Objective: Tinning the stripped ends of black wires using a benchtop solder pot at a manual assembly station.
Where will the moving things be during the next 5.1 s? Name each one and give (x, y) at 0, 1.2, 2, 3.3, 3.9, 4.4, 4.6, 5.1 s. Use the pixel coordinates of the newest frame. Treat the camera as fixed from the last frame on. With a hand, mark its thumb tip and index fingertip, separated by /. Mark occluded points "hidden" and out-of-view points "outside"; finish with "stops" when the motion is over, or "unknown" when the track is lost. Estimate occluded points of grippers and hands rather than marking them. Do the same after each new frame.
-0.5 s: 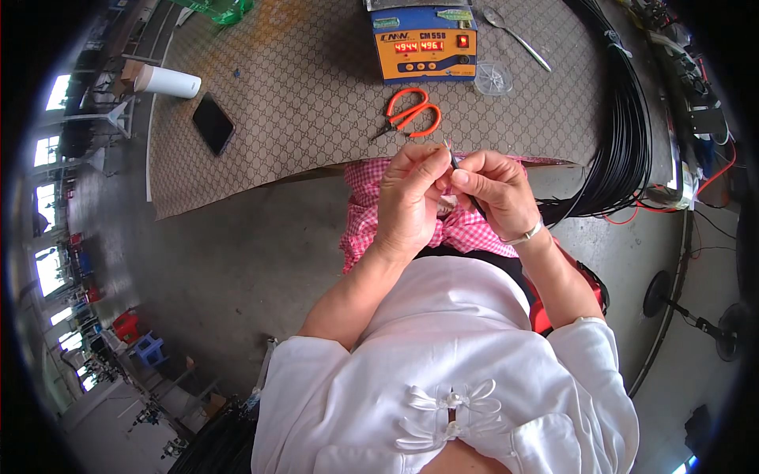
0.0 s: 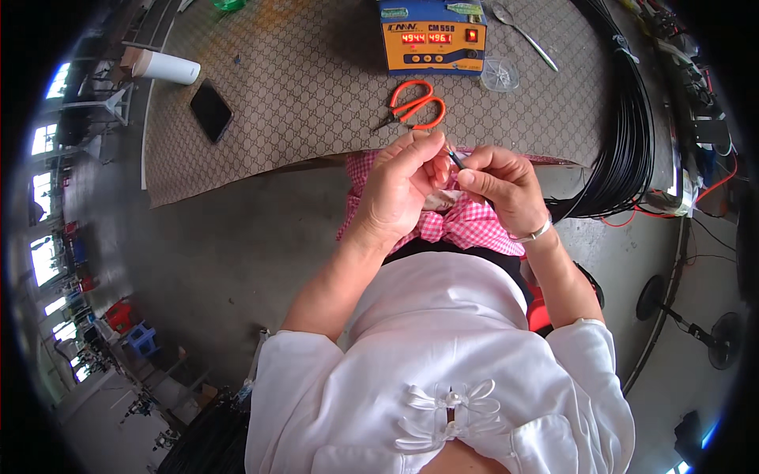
black cable with stripped end: (457, 160) (460, 153) (472, 142) (519, 62) outside stops
left hand: (430, 131)/(440, 149) (427, 131)/(449, 141) (431, 135)/(448, 139) (423, 172)/(429, 176) stops
right hand: (465, 174)/(465, 175) (474, 163)/(462, 165) (489, 153)/(480, 151) (531, 56)/(532, 60) outside outside outside outside

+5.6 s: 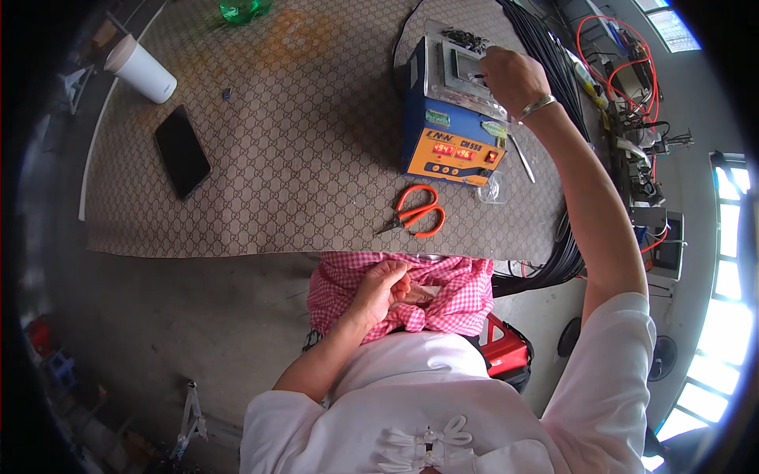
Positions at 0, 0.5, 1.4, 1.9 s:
black cable with stripped end: (479, 76) (480, 76) (515, 114) (519, 138)
left hand: (403, 265)/(408, 269) (404, 265)/(409, 268) (427, 263)/(431, 259) (443, 242)/(446, 239)
right hand: (495, 69)/(493, 68) (496, 66)/(493, 65) (530, 119)/(518, 120) (536, 146)/(525, 140)

